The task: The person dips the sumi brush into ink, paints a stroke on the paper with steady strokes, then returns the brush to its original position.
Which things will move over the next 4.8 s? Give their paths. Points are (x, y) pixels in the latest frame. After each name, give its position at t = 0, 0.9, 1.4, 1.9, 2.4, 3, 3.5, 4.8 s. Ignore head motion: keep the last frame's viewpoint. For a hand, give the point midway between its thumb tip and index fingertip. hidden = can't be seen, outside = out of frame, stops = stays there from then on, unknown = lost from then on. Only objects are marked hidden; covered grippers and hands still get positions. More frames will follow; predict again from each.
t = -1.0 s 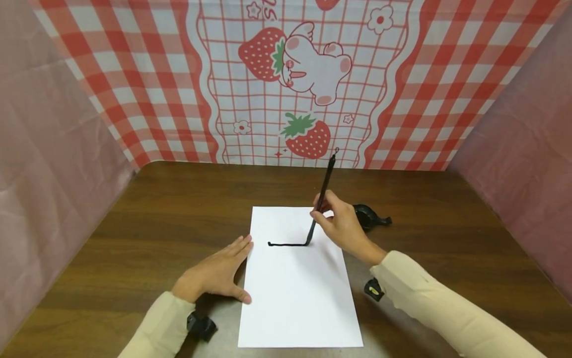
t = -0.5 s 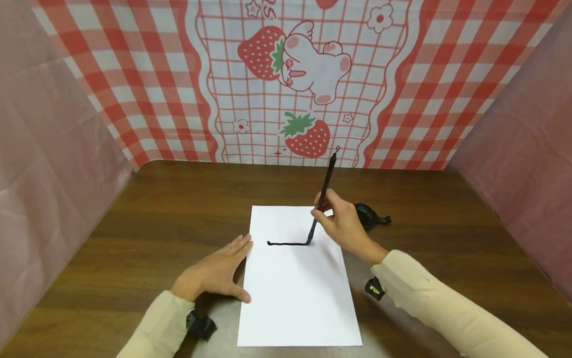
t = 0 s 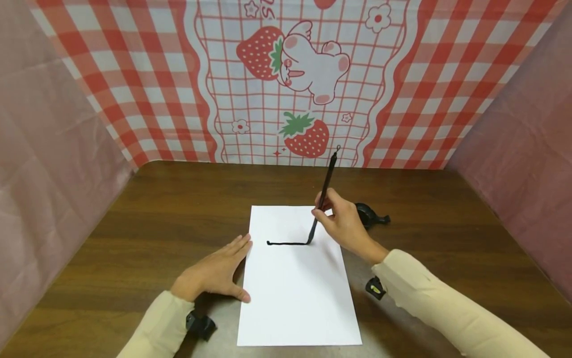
black sumi brush: (322, 198) (324, 198) (326, 197) (327, 195) (331, 190) (343, 186) (362, 183) (403, 179)
right hand: (319, 207) (321, 206) (323, 205) (325, 203) (328, 199) (340, 197) (359, 193) (396, 187)

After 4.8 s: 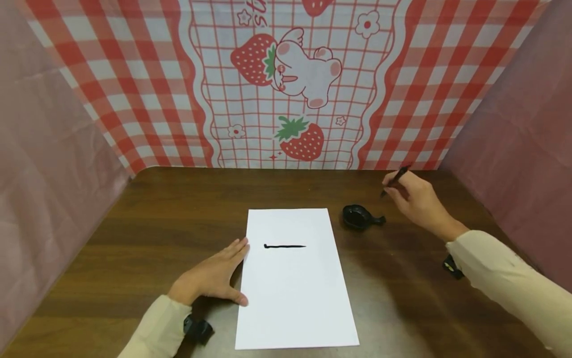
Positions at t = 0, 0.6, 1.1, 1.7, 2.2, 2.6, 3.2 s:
black sumi brush: (395, 179) (384, 225) (382, 246) stops
right hand: (389, 187) (385, 223) (385, 242) stops

